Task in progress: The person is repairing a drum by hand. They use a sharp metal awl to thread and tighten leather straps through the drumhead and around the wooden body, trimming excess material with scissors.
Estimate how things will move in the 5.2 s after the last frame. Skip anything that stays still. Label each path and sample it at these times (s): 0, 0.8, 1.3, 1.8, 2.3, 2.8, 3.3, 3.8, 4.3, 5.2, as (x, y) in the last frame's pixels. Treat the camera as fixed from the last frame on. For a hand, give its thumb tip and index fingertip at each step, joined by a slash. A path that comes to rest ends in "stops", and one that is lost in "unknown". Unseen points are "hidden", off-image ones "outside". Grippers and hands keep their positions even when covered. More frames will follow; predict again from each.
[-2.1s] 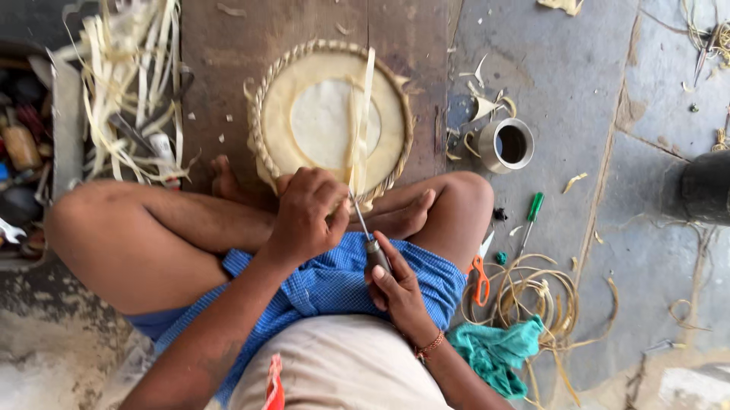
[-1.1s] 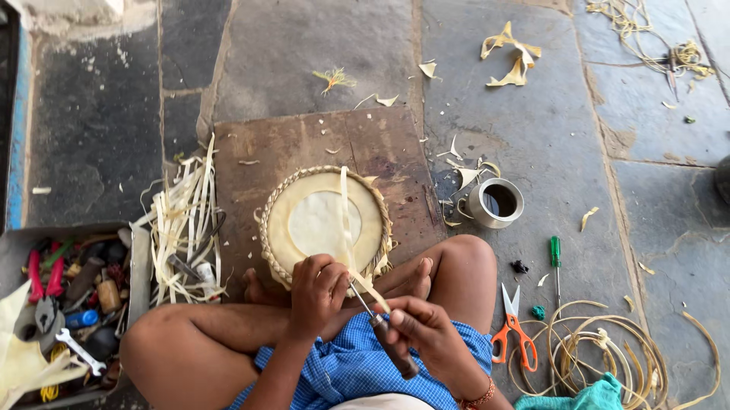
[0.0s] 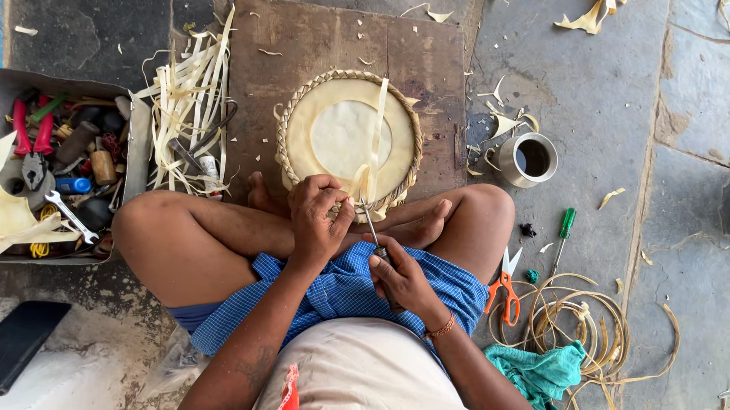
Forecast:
drum with braided hide head: (349, 143) (343, 141) (355, 139) (351, 140) (352, 142) (354, 140) (344, 132) stops
metal awl with dark wooden handle: (380, 251) (375, 244) (376, 247) (378, 249) (378, 249) (397, 255) (434, 145) (374, 140) (380, 202) (401, 246)
thin tapered leather strap: (360, 182) (362, 183) (357, 192) (374, 220) (362, 223) (377, 242) (377, 242) (377, 242) (377, 242) (404, 245)
left hand: (352, 200)/(346, 199) (358, 199)/(353, 200) (346, 207)/(349, 195) (351, 220)/(343, 196) (352, 217)/(343, 198) (354, 218)/(360, 199) (356, 208)/(354, 205) (356, 208)/(356, 204) (358, 204)/(360, 200) (363, 208)/(362, 203)
right hand: (369, 257)/(360, 237) (366, 252)/(361, 231) (394, 281)/(386, 263) (402, 238)/(398, 255) (386, 234)/(379, 249) (416, 269)/(415, 247) (488, 139)/(492, 123) (421, 160)/(436, 146) (415, 259)/(411, 229) (411, 274)/(415, 241)

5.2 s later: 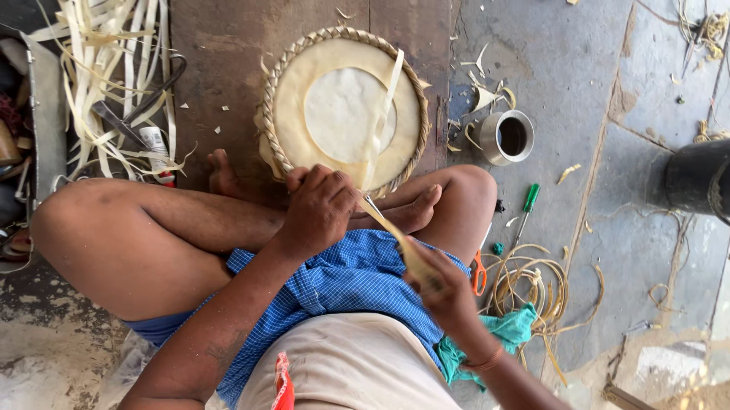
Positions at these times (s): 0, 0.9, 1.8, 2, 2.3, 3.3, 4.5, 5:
metal awl with dark wooden handle: (408, 248) (379, 261) (398, 281) (396, 278) (399, 278) (367, 237) hidden (429, 231)
thin tapered leather strap: (396, 233) (386, 235) (373, 239) stops
pale flat leather strap: (382, 114) (407, 64) (411, 176) (387, 192) (390, 182) (352, 140) (374, 216) (370, 236)
left hand: (360, 202)/(360, 196) (388, 93)/(383, 92) (411, 218)/(399, 207) (401, 224)/(396, 217) (399, 218)/(397, 212) (347, 175)/(335, 179) (343, 176)/(336, 167) (336, 197)/(344, 178)
right hand: (409, 268)/(412, 232) (385, 255)/(369, 226) (419, 224)/(412, 206) (405, 239)/(401, 212) (406, 221)/(402, 191) (363, 243)/(350, 216) (387, 223)/(387, 232) (361, 211)/(359, 221)

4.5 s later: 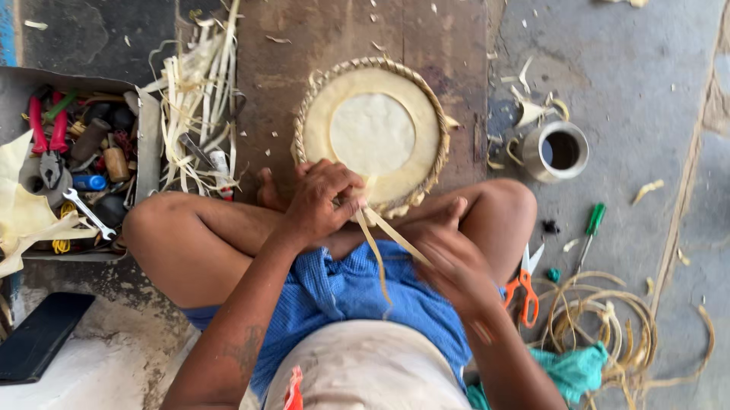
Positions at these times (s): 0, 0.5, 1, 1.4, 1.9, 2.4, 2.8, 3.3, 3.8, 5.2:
drum with braided hide head: (372, 137) (371, 138) (378, 143) (360, 151) (359, 147) (356, 137) (358, 145) (358, 142) (369, 159) (383, 155)
metal awl with dark wooden handle: hidden (456, 256) (456, 256) (427, 268) (417, 179) (410, 163) (408, 174) (396, 173) (395, 217) (407, 221)
thin tapered leather strap: (376, 256) (376, 256) (376, 256) (364, 182) (364, 114) (363, 22) (363, 22) (363, 22) (363, 22) (395, 126)
pale flat leather strap: (396, 236) (393, 257) (390, 238) (374, 129) (322, 57) (335, 51) (334, 64) (337, 61) (329, 80) (359, 86)
left hand: (367, 199)/(362, 191) (363, 219)/(368, 201) (362, 212)/(368, 200) (364, 119)/(342, 117) (368, 88)/(338, 107) (383, 121)/(352, 108) (383, 117)/(354, 108) (379, 118)/(357, 109) (385, 145)/(384, 141) (409, 143)/(403, 138)
right hand: (410, 244)/(411, 254) (387, 233)/(387, 243) (412, 252)/(403, 262) (434, 289)/(437, 267) (423, 207)/(424, 165) (419, 191)/(409, 160) (408, 192)/(406, 157) (393, 194)/(402, 153) (418, 198)/(417, 188) (407, 148)/(410, 115)

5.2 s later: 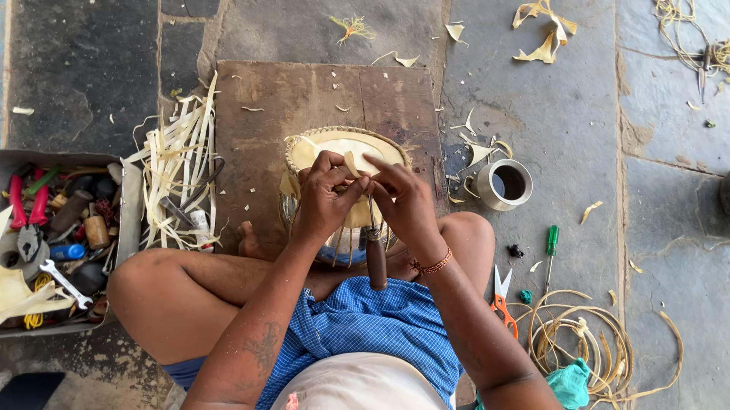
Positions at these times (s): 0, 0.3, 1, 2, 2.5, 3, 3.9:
drum with braided hide head: (348, 194) (343, 192) (343, 190) (358, 188) (353, 194) (357, 191) (366, 182)
metal awl with dark wooden handle: (375, 251) (374, 252) (372, 249) (381, 253) (393, 311) (410, 289) hidden
thin tapered leather strap: (352, 166) (351, 164) (353, 167) (367, 168) (373, 179) (378, 189) (397, 220)
left hand: (369, 180)/(364, 176) (362, 181)/(352, 179) (367, 186)/(358, 182) (378, 192)/(370, 186) (363, 170)/(354, 164) (368, 181)/(360, 165) (385, 190)/(373, 172)
right hand: (368, 185)/(366, 156) (384, 177)/(389, 149) (376, 184)/(375, 166) (373, 249)/(385, 222) (402, 329)/(391, 315) (374, 206)/(386, 208) (398, 273)/(404, 264)

